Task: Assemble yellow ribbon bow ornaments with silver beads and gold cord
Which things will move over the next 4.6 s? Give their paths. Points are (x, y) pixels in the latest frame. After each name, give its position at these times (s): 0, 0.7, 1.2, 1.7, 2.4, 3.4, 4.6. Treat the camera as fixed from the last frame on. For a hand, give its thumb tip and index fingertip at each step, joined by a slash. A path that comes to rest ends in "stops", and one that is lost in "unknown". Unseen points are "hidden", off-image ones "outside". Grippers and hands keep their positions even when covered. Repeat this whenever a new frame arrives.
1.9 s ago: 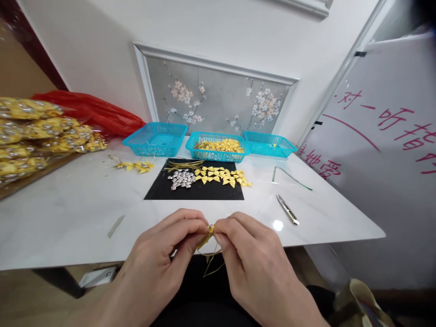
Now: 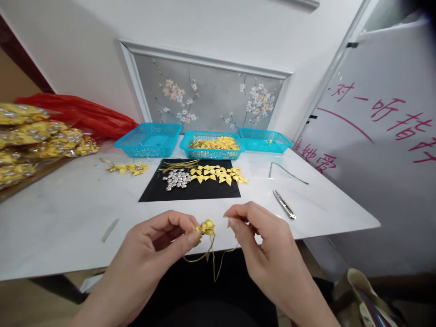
yellow ribbon bow ornament with silver bead and gold loop: (205, 229) (204, 233) (204, 227) (203, 226) (204, 233) (203, 236) (202, 245)
sewing needle with yellow thread: (227, 223) (196, 249) hidden hidden (212, 243) (211, 243) (209, 249)
left hand: (200, 231)/(196, 238) (201, 237)/(197, 244) (202, 230)/(194, 234) (204, 232)/(188, 237) (200, 243)/(188, 235) (202, 252)/(189, 236) (202, 253)/(191, 247)
right hand: (233, 221)/(223, 227) (207, 245)/(195, 259) unknown

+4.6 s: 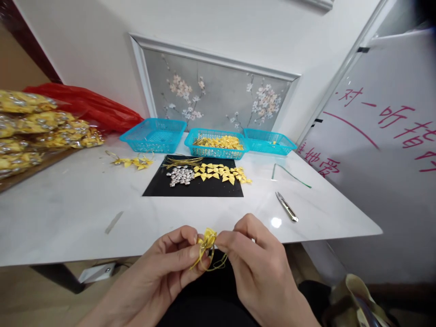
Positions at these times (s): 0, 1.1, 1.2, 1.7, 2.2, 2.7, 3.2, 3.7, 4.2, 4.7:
yellow ribbon bow ornament with silver bead and gold loop: (207, 241) (206, 243) (206, 244) (204, 242) (203, 245) (203, 246) (201, 236) (200, 233) (190, 237) (198, 242)
sewing needle with yellow thread: (214, 245) (213, 248) (212, 250) (211, 249) (210, 252) (208, 256) (214, 246) (198, 256) (206, 249) (204, 251)
left hand: (207, 249)/(196, 242) (205, 252)/(194, 248) (205, 253)/(194, 247) (202, 254)/(192, 247) (200, 257)/(191, 249) (204, 255)/(194, 248) (203, 242)/(188, 246) (202, 244)/(188, 247) (189, 248)/(176, 239) (199, 247)/(183, 250)
right hand: (233, 239)/(209, 247) (232, 239)/(213, 248) (232, 240)/(213, 250) (227, 243)/(212, 256) (228, 244)/(210, 257) (225, 246)/(211, 261) (222, 248)/(214, 250) (205, 259)/(195, 274) (226, 256)/(213, 260) (213, 246)/(200, 263)

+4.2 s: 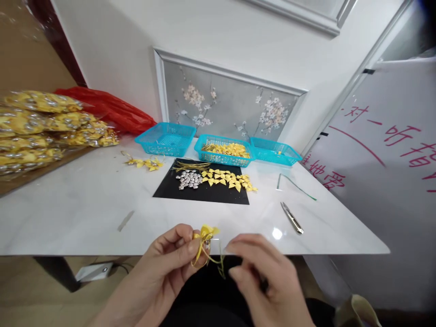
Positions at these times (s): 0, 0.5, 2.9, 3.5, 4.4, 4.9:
yellow ribbon bow ornament with silver bead and gold loop: (206, 236) (212, 242) (213, 254) (212, 256) (215, 251) (212, 236)
sewing needle with yellow thread: (220, 249) (216, 251) (250, 244) hidden hidden (215, 261)
left hand: (207, 246)/(192, 238) (215, 246)/(197, 249) (211, 250)/(205, 253) (207, 259)/(216, 250) (219, 248)/(217, 263) (219, 235)/(211, 249)
right hand: (237, 258)/(225, 260) (225, 247)/(213, 262) (250, 243)/(236, 245) (220, 258)/(219, 273) (223, 252)/(221, 265) (234, 259)/(216, 259)

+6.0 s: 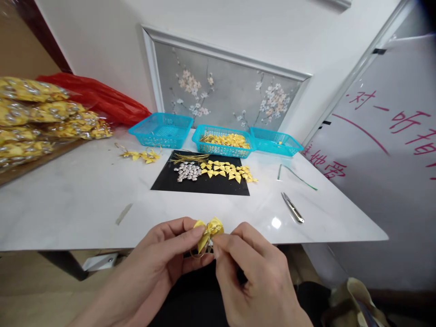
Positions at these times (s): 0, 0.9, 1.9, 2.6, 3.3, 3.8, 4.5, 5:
yellow ribbon bow ornament with silver bead and gold loop: (209, 232) (210, 232) (215, 224) (219, 227) (207, 226) (207, 225) (218, 251) (221, 254)
sewing needle with yellow thread: (213, 239) (214, 241) (217, 241) hidden hidden (221, 229) (228, 224) (229, 227)
left hand: (212, 226)/(207, 238) (217, 233)/(210, 245) (214, 239)/(208, 220) (232, 241)/(233, 221) (211, 226)/(204, 212) (218, 232)/(211, 221) (213, 246)/(220, 250) (214, 253)/(217, 262)
right hand: (228, 249)/(208, 259) (227, 249)/(211, 263) (229, 246)/(213, 255) (220, 243)/(204, 260) unknown

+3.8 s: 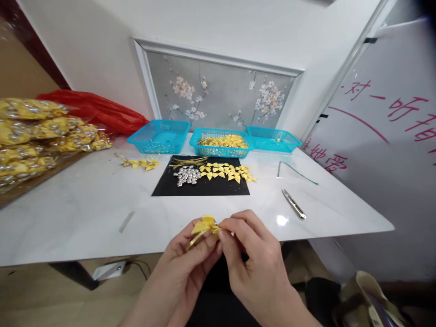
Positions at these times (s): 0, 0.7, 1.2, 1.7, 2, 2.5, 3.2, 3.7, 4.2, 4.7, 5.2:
yellow ribbon bow ornament with silver bead and gold loop: (206, 228) (218, 253) (220, 256) (220, 254) (220, 255) (219, 252) (214, 253) (218, 243) stops
sewing needle with yellow thread: (219, 231) (227, 225) (227, 228) (228, 234) (229, 229) (231, 222) (221, 215) hidden hidden hidden hidden
left hand: (218, 234)/(211, 223) (213, 248)/(220, 251) (214, 255)/(217, 264) (217, 254)/(216, 264) (214, 254)/(214, 263) (214, 253)/(213, 263) (210, 257)/(205, 262) (208, 244)/(211, 255) (202, 243)/(208, 245) (213, 246)/(216, 251) (213, 242)/(209, 251)
right hand: (226, 232)/(215, 234) (232, 236)/(222, 252) (228, 242)/(222, 259) (233, 233)/(225, 250) (235, 232)/(225, 241) (232, 229)/(238, 246) (222, 216)/(224, 233) (235, 217)/(224, 228) (222, 243)/(215, 256) (222, 246)/(214, 260) (227, 233)/(226, 261)

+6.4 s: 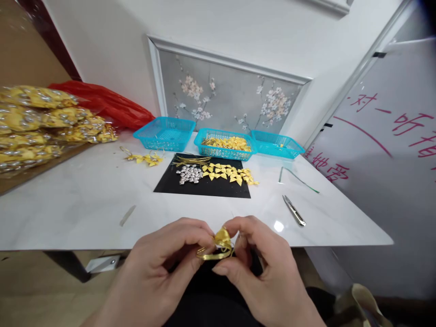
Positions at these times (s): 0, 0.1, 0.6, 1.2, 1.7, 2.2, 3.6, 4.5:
yellow ribbon bow ornament with silver bead and gold loop: (220, 243) (220, 242) (224, 239) (222, 239) (221, 239) (224, 237) (225, 235) (228, 236)
left hand: (210, 245)/(216, 256) (208, 246)/(215, 258) (205, 245)/(221, 247) (213, 233)/(218, 245) (215, 236)/(220, 254) (216, 243)/(225, 262) (218, 226)/(226, 251) (214, 236)/(228, 244)
right hand: (219, 255)/(219, 243) (222, 247)/(221, 245) (227, 238)/(227, 249) (232, 237)/(226, 248) (228, 238)/(225, 248) (230, 238)/(228, 249) (231, 232)/(230, 242) (230, 233)/(231, 245)

